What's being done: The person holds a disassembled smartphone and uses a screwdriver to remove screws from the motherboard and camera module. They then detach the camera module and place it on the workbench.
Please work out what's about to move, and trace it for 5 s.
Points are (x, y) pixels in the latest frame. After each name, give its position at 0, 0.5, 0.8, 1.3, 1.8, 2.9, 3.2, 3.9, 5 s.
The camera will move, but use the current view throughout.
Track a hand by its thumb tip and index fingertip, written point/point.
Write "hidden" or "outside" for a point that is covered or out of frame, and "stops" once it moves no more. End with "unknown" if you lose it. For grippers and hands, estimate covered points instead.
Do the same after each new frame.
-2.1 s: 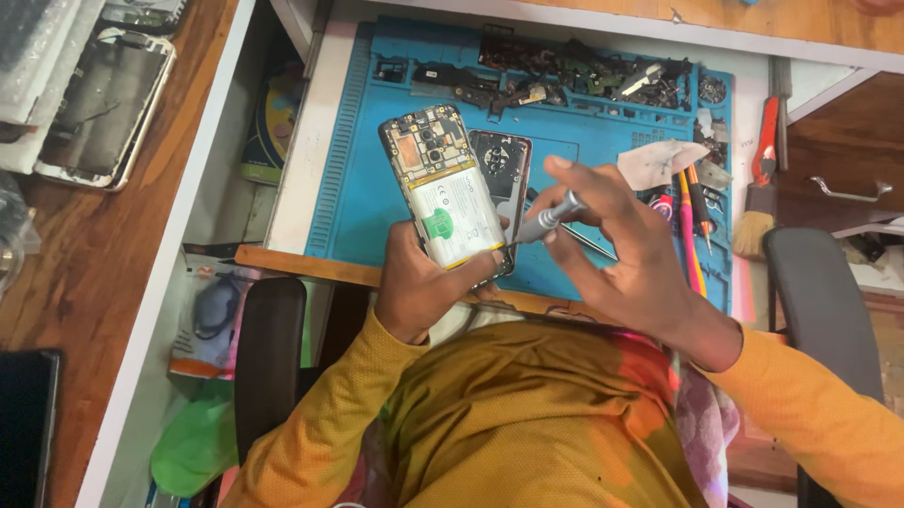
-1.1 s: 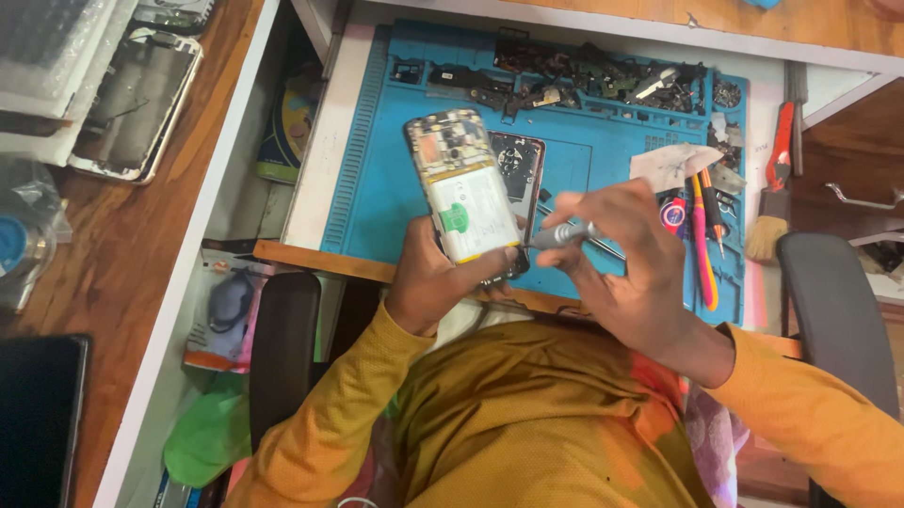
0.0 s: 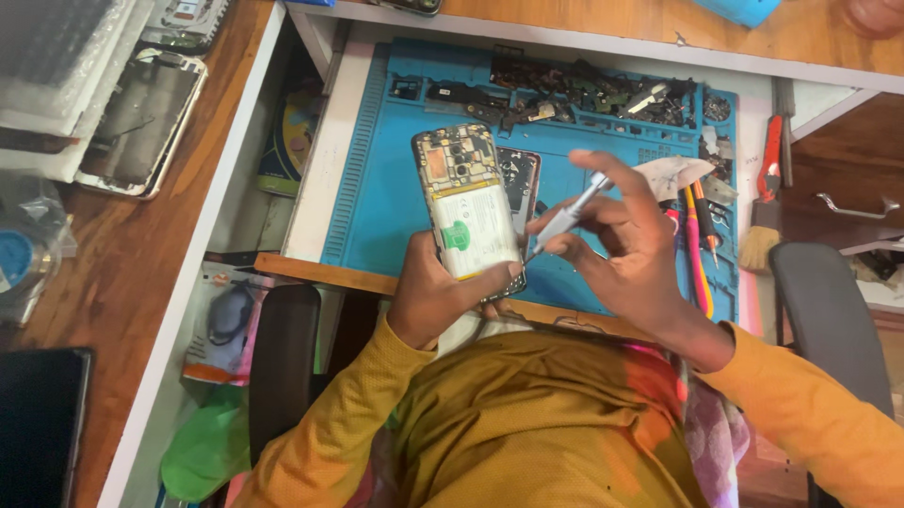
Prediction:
opened smartphone with exposed battery: (469, 214) (400, 186) (412, 191) (411, 188) (441, 206) (470, 223) (471, 223) (474, 225) (447, 223)
silver precision screwdriver: (564, 220) (549, 206) (532, 213) (530, 217) (575, 193) (529, 242) (528, 242) (538, 256) (487, 260)
left hand: (514, 270)/(512, 250) (471, 230)/(455, 193) (476, 234)/(463, 197) (468, 225)/(446, 162) (467, 221)/(480, 185) (442, 212)/(501, 192) (443, 215)/(503, 194) (443, 217)/(504, 198) (406, 222)/(460, 186)
right hand: (548, 242)/(576, 152) (543, 222)/(572, 143) (525, 239)/(544, 155) (523, 241)/(544, 155) (576, 210)/(614, 127) (530, 258)/(558, 172) (531, 258)/(559, 173) (532, 278)/(575, 191) (487, 278)/(483, 223)

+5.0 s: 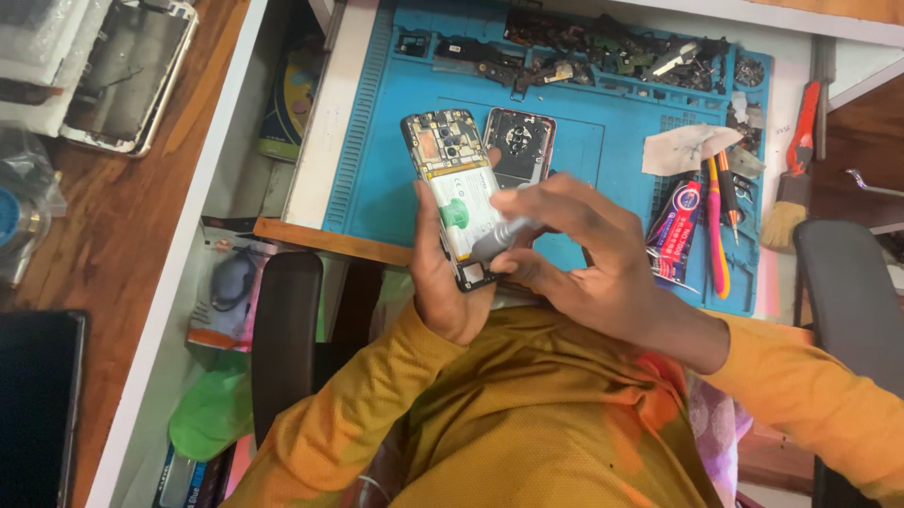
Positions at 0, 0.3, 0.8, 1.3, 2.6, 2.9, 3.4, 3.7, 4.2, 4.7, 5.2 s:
silver precision screwdriver: (500, 237) (498, 231) (496, 224) (495, 246) (525, 213) (520, 219) (509, 254) (500, 264) (519, 225) (525, 253) (493, 277)
left hand: (414, 195)/(472, 158) (417, 193)/(488, 163) (409, 199)/(480, 175) (404, 201)/(477, 164) (408, 190)/(491, 162) (410, 193)/(492, 170) (404, 189)/(486, 161) (408, 197)/(480, 163) (405, 188)/(481, 166) (405, 193)/(484, 171) (398, 192)/(477, 158)
right hand: (500, 256)/(498, 198) (505, 248)/(498, 189) (506, 233)/(501, 170) (501, 254)/(492, 209) (515, 241)/(542, 142) (511, 245)/(539, 147) (512, 265)/(526, 214) (506, 267)/(512, 225) (511, 247)/(544, 157) (515, 267)/(554, 196) (513, 280)/(512, 247)

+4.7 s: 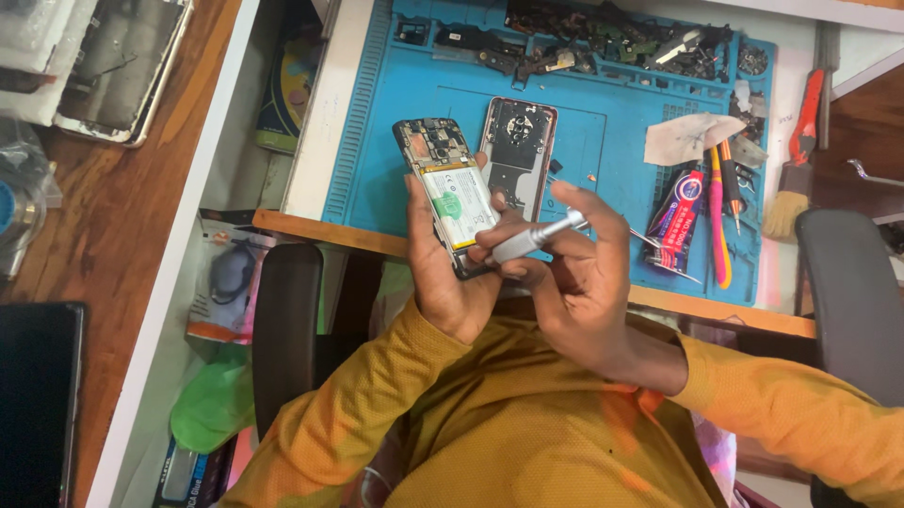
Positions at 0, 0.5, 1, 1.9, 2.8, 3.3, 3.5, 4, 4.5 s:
opened smartphone with exposed battery: (453, 196) (447, 193) (445, 186) (431, 185) (426, 188) (423, 195) (447, 197) (440, 203) (458, 205)
silver precision screwdriver: (527, 241) (494, 265) (563, 168) (553, 252) (560, 272) (560, 269) (570, 264) (625, 191) (680, 120)
left hand: (404, 180)/(484, 158) (397, 179)/(478, 145) (406, 180)/(464, 139) (515, 215)/(520, 172) (522, 232)/(522, 194) (525, 242)/(521, 193) (505, 238)/(478, 134) (359, 168)/(430, 111) (401, 164)/(475, 116)
right hand: (516, 256)/(556, 183) (514, 269)/(514, 235) (563, 196)/(593, 105) (513, 267)/(534, 282) (551, 234)/(537, 282) (557, 224)/(543, 281) (557, 216)/(537, 268) (534, 269)/(552, 312) (658, 98)/(682, 31)

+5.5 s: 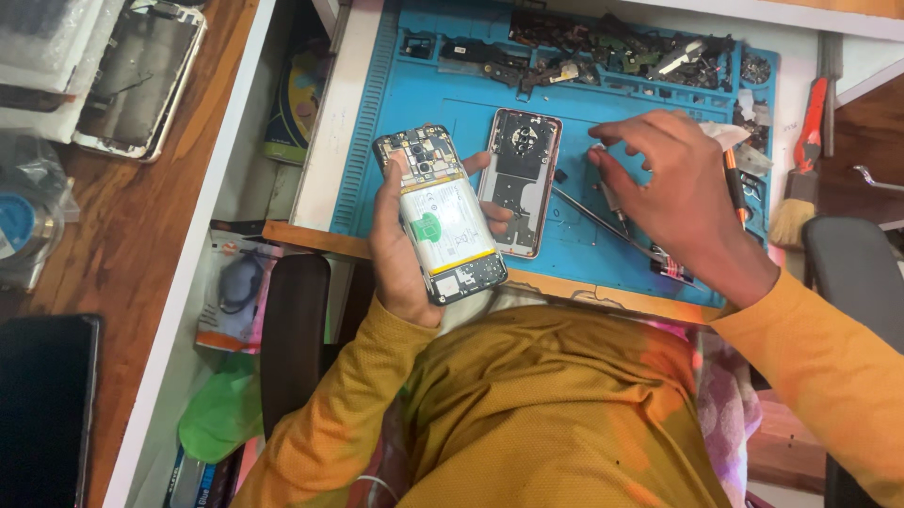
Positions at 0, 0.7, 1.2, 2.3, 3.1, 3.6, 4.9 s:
opened smartphone with exposed battery: (441, 213) (447, 216) (463, 223) (485, 234) (498, 246) (499, 249) (509, 262)
black motherboard cover with camera cutouts: (524, 141) (524, 134) (551, 120) (542, 170) (518, 196) (523, 206) (566, 184)
left hand: (383, 164)/(454, 151) (397, 162)/(485, 160) (452, 174)/(489, 171) (508, 222)/(494, 131) (485, 222)/(518, 142) (492, 197)/(526, 150) (497, 209)/(520, 196)
right hand: (595, 158)/(597, 133) (542, 158)/(545, 145) (613, 130)/(597, 125) (575, 158)/(566, 143) (548, 190)/(550, 167) (550, 197)/(567, 185) (595, 153)/(601, 144)

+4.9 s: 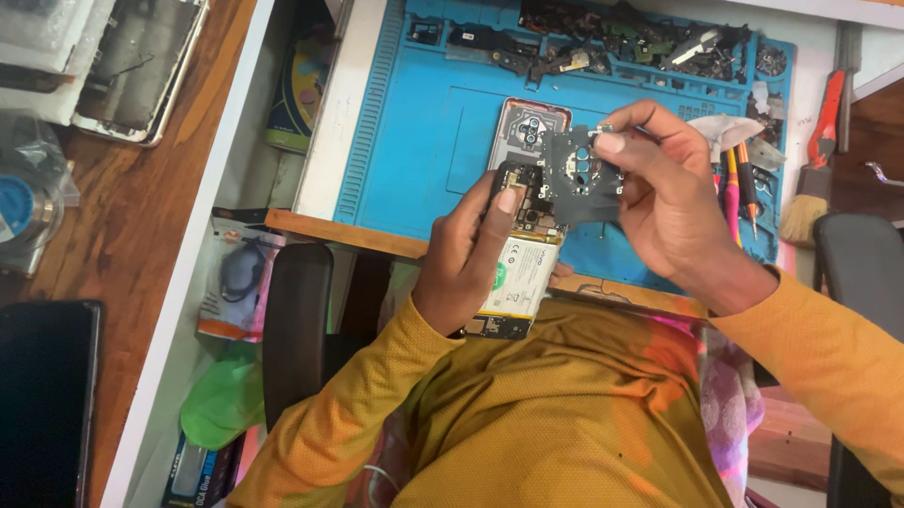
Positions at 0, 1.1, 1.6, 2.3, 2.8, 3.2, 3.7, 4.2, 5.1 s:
opened smartphone with exposed battery: (518, 254) (521, 248) (521, 249) (521, 250) (523, 241) (527, 238) (538, 244) (565, 249) (545, 263)
black motherboard cover with camera cutouts: (583, 174) (535, 203) (534, 202) (531, 202) (528, 196) (535, 198) (545, 214) (572, 230) (560, 225)
left hand: (508, 199)/(531, 186) (488, 187)/(533, 171) (507, 194)/(538, 183) (509, 193)/(538, 185) (507, 190)/(534, 176) (506, 200)/(538, 162) (516, 217)/(530, 165) (542, 245)/(548, 182) (539, 232)/(536, 162)
right hand: (611, 142)/(617, 133) (561, 182)/(572, 172) (556, 183)/(567, 173) (553, 189)/(567, 160) (557, 188)/(547, 162) (584, 173)/(567, 157) (582, 206)/(562, 179) (567, 237)/(563, 211) (559, 194)/(546, 181)

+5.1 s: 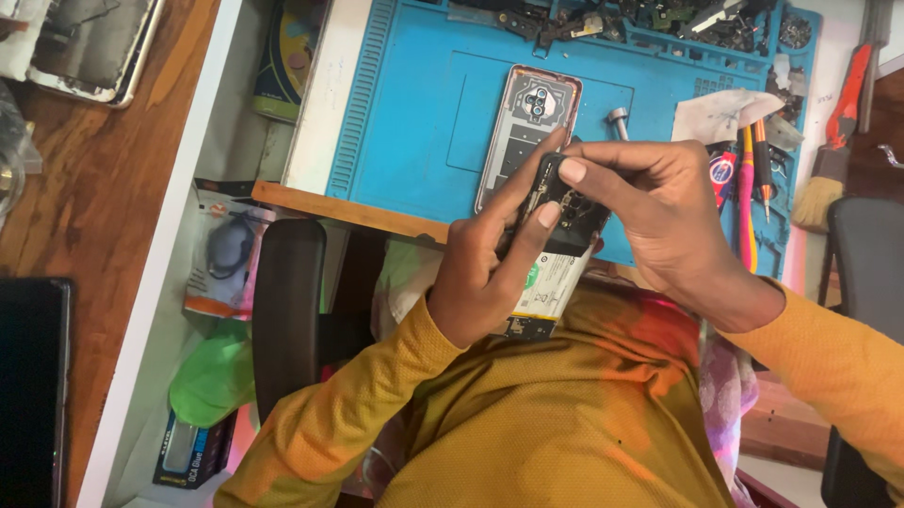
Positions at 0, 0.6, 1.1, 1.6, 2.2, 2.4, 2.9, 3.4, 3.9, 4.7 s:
opened smartphone with exposed battery: (554, 247) (549, 247) (538, 254) (508, 235) (454, 203) (458, 204) (460, 206) (462, 207) (511, 260) (512, 263)
silver precision screwdriver: (621, 131) (621, 131) (621, 131) (621, 131) (625, 124) (604, 120) (584, 119) (584, 119) (618, 99) (591, 129)
black motherboard cover with camera cutouts: (572, 206) (566, 203) (555, 211) (513, 186) (450, 149) (455, 149) (458, 152) (461, 153) (539, 220) (539, 221)
left hand: (549, 214)/(548, 136) (556, 225)/(548, 138) (544, 195)/(553, 144) (489, 175)/(509, 164) (417, 130)/(438, 131) (424, 129)/(444, 130) (429, 132)/(450, 132) (433, 134)/(453, 134) (526, 194)/(527, 177) (527, 196)/(531, 185)
right hand: (572, 172)/(557, 157) (567, 171)/(554, 153) (556, 177)/(543, 163) (632, 103)/(638, 104) (627, 123)/(621, 112) (613, 117)/(603, 97) (579, 134)/(605, 48) (581, 135)/(610, 46) (628, 111)/(655, 27) (591, 139)/(635, 59)

